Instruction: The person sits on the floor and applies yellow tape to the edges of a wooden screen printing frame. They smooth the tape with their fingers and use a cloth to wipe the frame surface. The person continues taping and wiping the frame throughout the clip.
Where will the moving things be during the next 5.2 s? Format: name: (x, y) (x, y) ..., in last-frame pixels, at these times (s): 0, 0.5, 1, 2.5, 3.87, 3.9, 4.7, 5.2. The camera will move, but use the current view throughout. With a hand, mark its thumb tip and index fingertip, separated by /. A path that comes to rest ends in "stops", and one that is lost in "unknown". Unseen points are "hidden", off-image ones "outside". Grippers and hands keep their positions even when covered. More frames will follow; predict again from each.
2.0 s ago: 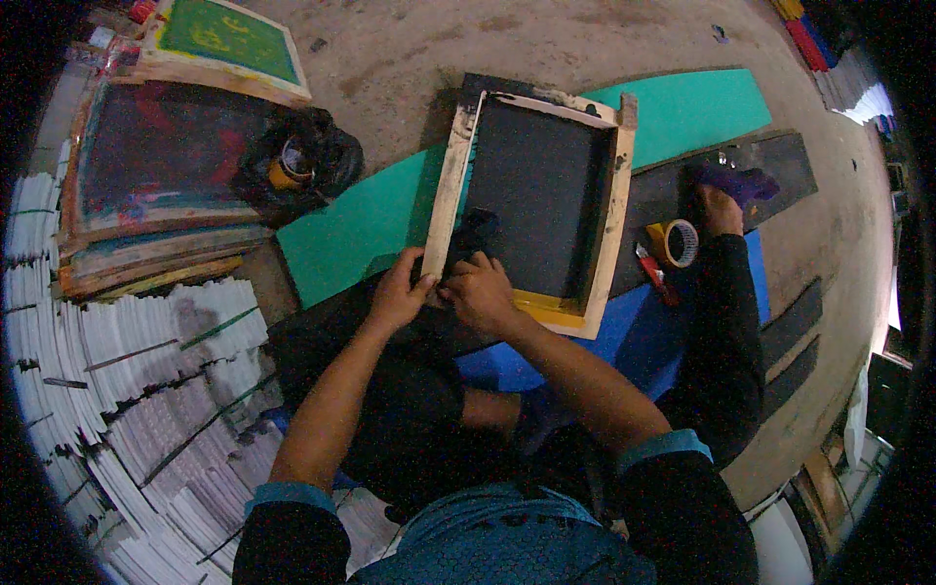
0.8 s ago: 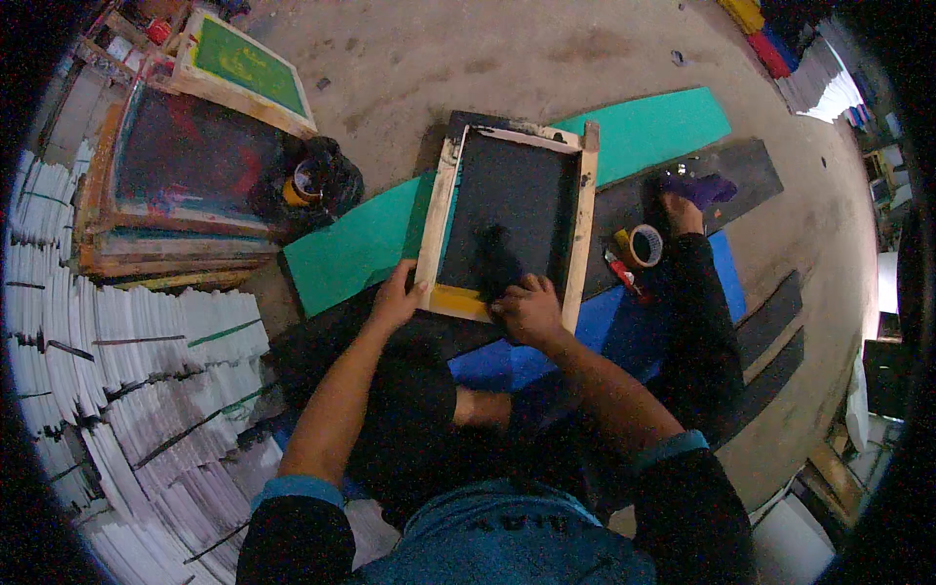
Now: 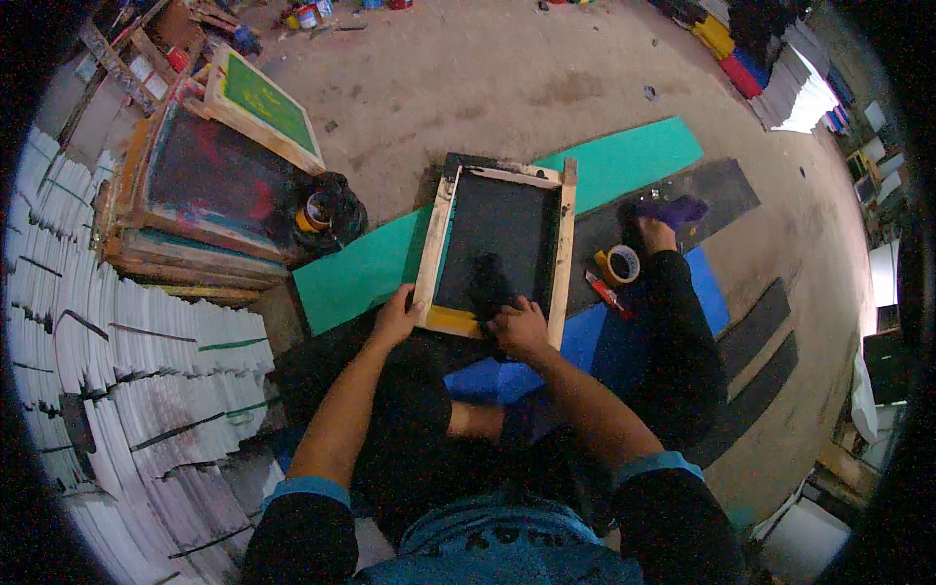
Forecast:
dark wiping cloth: (490, 290) (511, 302) (491, 257) (500, 248) (404, 233) (405, 237) (388, 219) (393, 301)
left hand: (420, 304)/(413, 285) (427, 308)/(409, 284) (427, 310)/(411, 281) (400, 291)/(390, 283) (421, 308)/(416, 308) (422, 308)/(417, 308) (417, 308)/(417, 310) (389, 268)/(407, 288)
right hand: (497, 329)/(495, 322) (521, 296)/(522, 283) (502, 256)/(509, 233) (509, 339)/(506, 317) (422, 246)/(420, 235) (421, 256)/(419, 246) (416, 233)/(415, 229) (415, 329)/(415, 319)

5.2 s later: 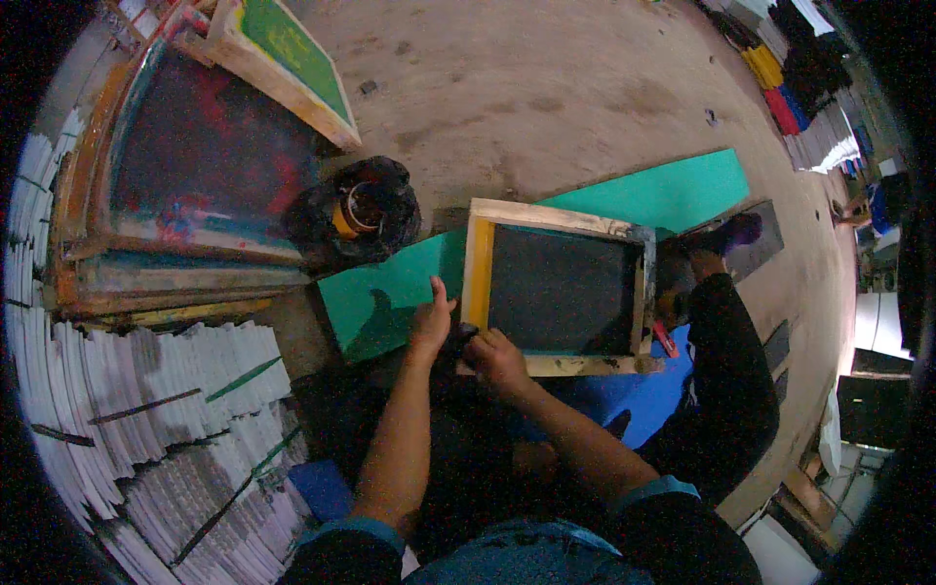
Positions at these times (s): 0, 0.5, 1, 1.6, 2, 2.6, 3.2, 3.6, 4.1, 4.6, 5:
dark wiping cloth: (465, 341) (498, 249) (492, 315) (524, 337) (588, 290) stops
yellow tape roll: (673, 306) (673, 306) (673, 306) (673, 306) (682, 307) (652, 329) (648, 376) (655, 389) (651, 385) (647, 385) (625, 391)
left hand: (439, 280)/(450, 298) (467, 299)/(456, 280) (468, 296)/(458, 280) (450, 280)/(438, 264) (476, 305)/(463, 282) (606, 297)/(612, 295) (604, 332)/(615, 330) (601, 335)/(605, 335) (600, 333)/(609, 337) (601, 329)/(611, 339) (584, 333)/(609, 350)
right hand: (470, 357)/(472, 347) (497, 256)/(497, 245) (490, 315)/(488, 303) (516, 314)/(512, 303) (627, 291)/(639, 283) (651, 347)/(654, 334) (640, 383)/(645, 358) (654, 394)/(659, 363) (651, 388)/(655, 363) (645, 387)/(656, 378) (631, 398)/(643, 395)

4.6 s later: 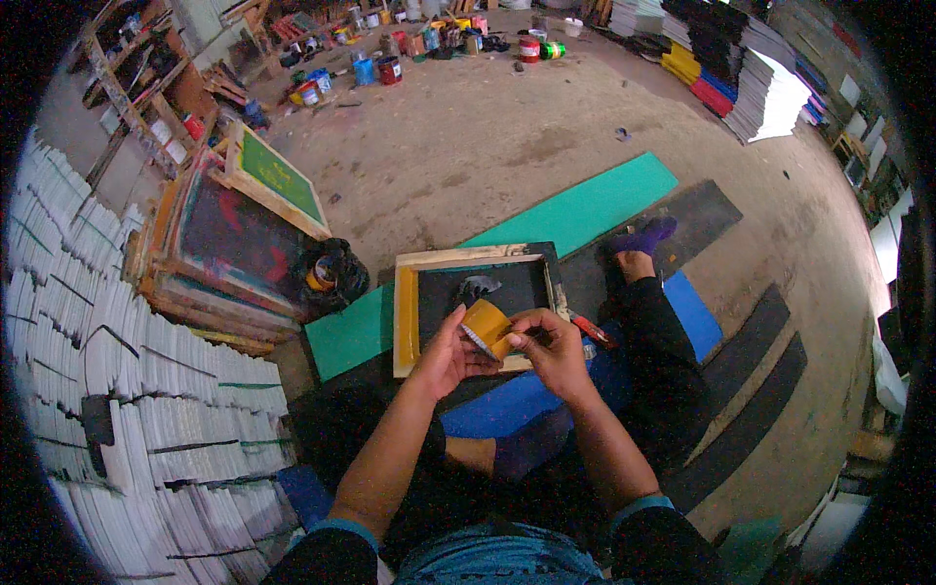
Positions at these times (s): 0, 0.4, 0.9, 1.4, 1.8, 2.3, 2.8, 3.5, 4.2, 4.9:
yellow tape roll: (488, 329) (490, 347) (498, 363) (497, 370) (498, 361) (502, 379) (497, 395) (513, 349) (588, 350) (584, 366)
left hand: (459, 304)/(494, 321) (470, 322)/(505, 336) (484, 344)/(476, 323) (495, 357)/(486, 349) (476, 352)/(468, 348) (459, 371)/(456, 374) (435, 373)/(430, 376) (423, 348)/(420, 353) (411, 346)/(407, 352) (404, 359)/(398, 359)
right hand: (509, 342)/(517, 332) (508, 359)/(516, 352) (504, 351)/(510, 344) (493, 360)/(501, 343) (501, 378)/(512, 349) (513, 389)/(504, 362) (504, 397)/(508, 382) (515, 361)/(506, 338) (581, 367)/(583, 340) (571, 387)/(578, 361)

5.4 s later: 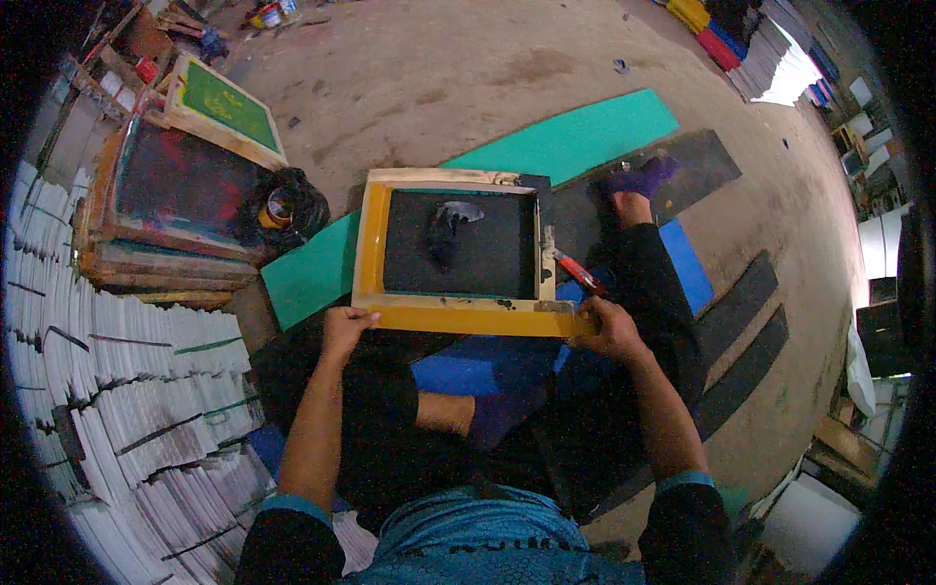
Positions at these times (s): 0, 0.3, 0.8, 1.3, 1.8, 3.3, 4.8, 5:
yellow tape roll: (582, 326) (585, 324) (588, 323) (595, 315) (584, 313) (596, 311) stops
left hand: (376, 317)/(371, 318) (375, 314)/(372, 315) (371, 303)/(366, 305) (376, 304)/(366, 301) (381, 305)/(368, 303) (377, 301)/(368, 301) stops
right hand: (575, 341)/(584, 313) (578, 339)/(587, 312) (583, 336)/(589, 311) (591, 325)/(591, 310) (588, 319)/(585, 311) (544, 326)/(554, 297) (556, 329)/(555, 305) (553, 330)/(552, 303)

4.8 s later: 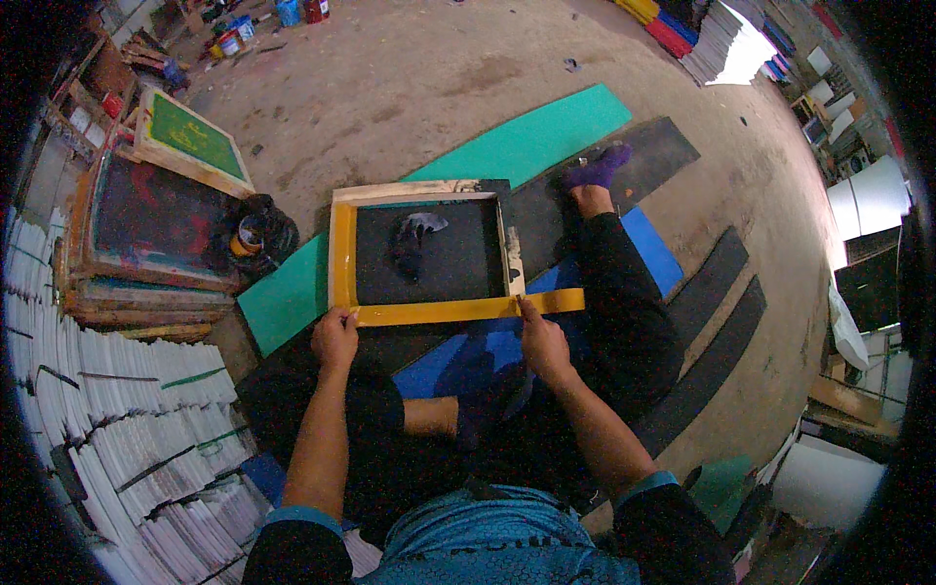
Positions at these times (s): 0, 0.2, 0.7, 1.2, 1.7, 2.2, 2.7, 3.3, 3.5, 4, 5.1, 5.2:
yellow tape roll: (567, 300) (567, 300) (567, 300) (567, 300) (567, 300) (561, 308) (564, 241) (554, 222) stops
red utility knife: hidden hidden hidden hidden hidden (553, 295) (575, 245) (548, 253) (553, 259) stops
yellow tape strip: hidden hidden hidden hidden hidden hidden (418, 323) (438, 319) (439, 314) (407, 300) (424, 297) (424, 296)
left hand: (353, 315)/(344, 316) (353, 314)/(344, 315) (353, 312)/(344, 312) (351, 311)/(342, 311) (353, 307)/(344, 308) (350, 309)/(340, 309) (342, 315)/(333, 316) (375, 308)/(366, 304) (388, 303)/(378, 299) (330, 284)/(319, 278) (338, 297)/(331, 294) (339, 298)/(332, 295)
right hand: (528, 325)/(525, 302) (526, 326)/(522, 301) (522, 348)/(524, 312) (519, 356)/(523, 320) (520, 361)/(523, 328) (544, 309)/(564, 299) (559, 254)/(572, 253) (541, 258)/(553, 247) (469, 301)/(468, 276) (471, 322)/(475, 317) (524, 292)/(526, 289) (525, 293)/(526, 290)

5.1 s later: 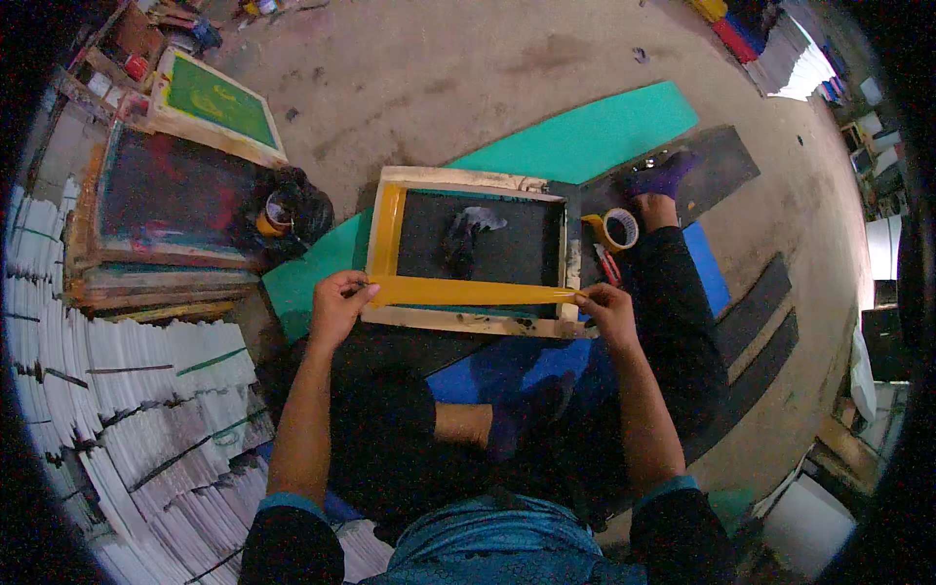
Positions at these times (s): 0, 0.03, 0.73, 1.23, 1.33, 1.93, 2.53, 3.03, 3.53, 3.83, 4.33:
yellow tape strip: (471, 292) (471, 291) (468, 292) (467, 294) (467, 296) (470, 306) stops
left hand: (375, 285)/(367, 280) (376, 286)/(369, 281) (376, 283)/(365, 275) (377, 286)/(373, 281) (379, 288)/(375, 284) (385, 299)/(382, 298) (379, 307)/(384, 302) (381, 310)/(383, 307) stops
right hand: (577, 298)/(578, 294) (577, 299)/(579, 295) (572, 295)/(581, 279) (571, 305)/(571, 297) (570, 306)/(569, 299) (569, 319)/(568, 313) stops

